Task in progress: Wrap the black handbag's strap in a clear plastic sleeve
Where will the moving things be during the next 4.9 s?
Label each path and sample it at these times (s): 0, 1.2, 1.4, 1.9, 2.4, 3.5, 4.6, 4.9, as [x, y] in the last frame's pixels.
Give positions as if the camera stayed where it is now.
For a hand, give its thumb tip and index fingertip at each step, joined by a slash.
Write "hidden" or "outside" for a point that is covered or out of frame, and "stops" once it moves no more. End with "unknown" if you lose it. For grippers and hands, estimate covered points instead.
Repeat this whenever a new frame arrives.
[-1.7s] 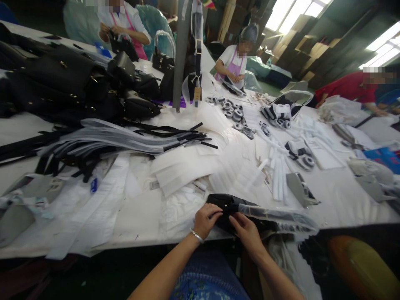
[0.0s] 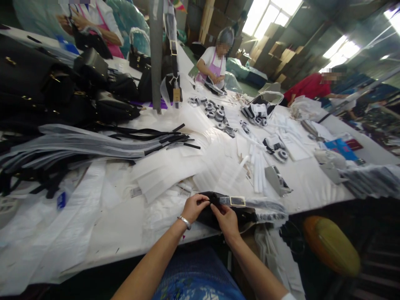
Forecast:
black handbag with sleeved strap: [228, 213] [223, 212] [224, 212] [226, 212] [227, 212] [236, 220] [232, 202] [233, 201]
left hand: [209, 202]/[209, 200] [207, 202]/[211, 202] [208, 201]/[211, 202] [208, 202]/[208, 199] [208, 199]/[211, 195] [235, 211]/[237, 204] [210, 213]/[208, 213] [214, 211]/[212, 211]
right hand: [212, 204]/[211, 204] [212, 203]/[213, 203] [213, 204]/[214, 202] [213, 203]/[214, 202] [215, 201]/[214, 202] [278, 196]/[272, 192] [216, 217]/[212, 212] [211, 213]/[207, 209]

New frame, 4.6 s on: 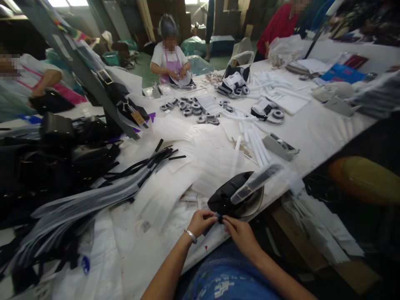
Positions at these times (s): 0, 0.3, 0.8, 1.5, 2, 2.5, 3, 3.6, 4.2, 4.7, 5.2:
black handbag with sleeved strap: [236, 197] [236, 196] [238, 193] [240, 192] [241, 192] [241, 193] [241, 194] [239, 194] [238, 195] [241, 197] [270, 202]
left hand: [218, 218]/[218, 217] [221, 216]/[221, 215] [220, 200]/[221, 206] [222, 209]/[221, 209] [223, 204]/[222, 204] [223, 202]/[221, 203] [222, 201]/[218, 201] [218, 216]/[216, 216] [209, 213]/[206, 206] [231, 220]/[228, 213] [225, 219]/[222, 218]
right hand: [224, 221]/[220, 216] [218, 220]/[215, 215] [220, 211]/[216, 211] [221, 213]/[218, 208] [230, 195]/[227, 195] [233, 200]/[234, 190] [229, 196]/[225, 194] [219, 208]/[215, 210] [252, 204]/[247, 202] [256, 186]/[248, 175] [261, 174]/[265, 179]

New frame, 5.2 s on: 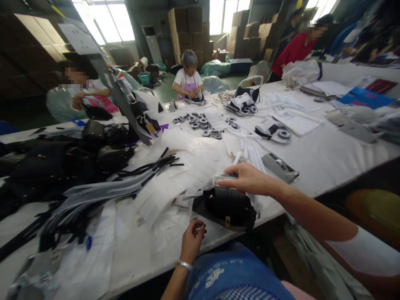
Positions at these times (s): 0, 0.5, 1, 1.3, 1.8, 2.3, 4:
black handbag with sleeved strap: [225, 207] [207, 219] [208, 216] [209, 216] [207, 212] [207, 215] [206, 220]
left hand: [205, 225]/[203, 224] [198, 223]/[196, 213] [207, 221]/[194, 205] [203, 214]/[200, 212] [200, 200]/[201, 198] [196, 219]/[197, 206] [178, 236]/[184, 225]
right hand: [219, 182]/[229, 189] [201, 199]/[207, 207] [205, 208]/[198, 201] [221, 208]/[213, 190] [224, 205]/[222, 188] [230, 209]/[229, 194] [231, 168]/[230, 163]

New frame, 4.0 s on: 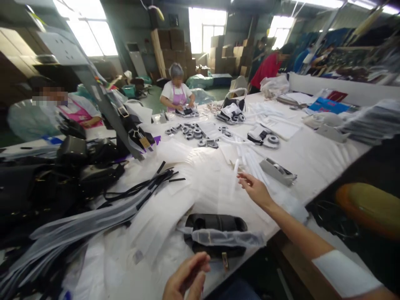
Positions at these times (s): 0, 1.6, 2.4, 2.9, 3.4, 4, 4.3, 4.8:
coiled strap in plastic wrap: [212, 144] [213, 144] [225, 141] [269, 235] [281, 262] [250, 280] [234, 253] [229, 243]
right hand: [240, 179]/[237, 174] [215, 146]/[212, 147] [234, 139]/[230, 139] [276, 209]/[262, 205] [280, 280]/[261, 256] [265, 269]/[265, 277] [248, 246]/[249, 253] [237, 237]/[231, 236]

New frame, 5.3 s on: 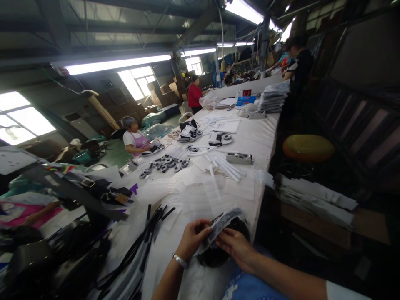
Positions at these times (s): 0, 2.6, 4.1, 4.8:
black handbag with sleeved strap: [221, 240] [218, 224] [219, 235] [219, 235]
small brown paper tag: hidden [213, 167] hidden [207, 245]
left hand: [211, 228]/[212, 224] [204, 231]/[204, 236] [215, 244]/[210, 239] [214, 242]/[213, 240]
right hand: [218, 231]/[216, 230] [215, 170]/[216, 172] [220, 242]/[214, 246] [219, 231]/[216, 234]

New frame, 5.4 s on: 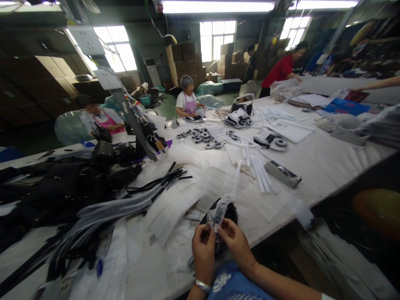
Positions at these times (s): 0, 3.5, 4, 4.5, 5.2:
black handbag with sleeved strap: [219, 225] [235, 193] [231, 201] [226, 211] [220, 221]
piece of clear tape: hidden hidden [301, 177] [286, 194] [215, 226]
left hand: [215, 228]/[213, 227] [244, 195]/[242, 182] unknown
right hand: [218, 227]/[217, 221] [302, 175]/[299, 178] [302, 176]/[300, 179] [278, 195]/[276, 196] [216, 227]/[218, 224]

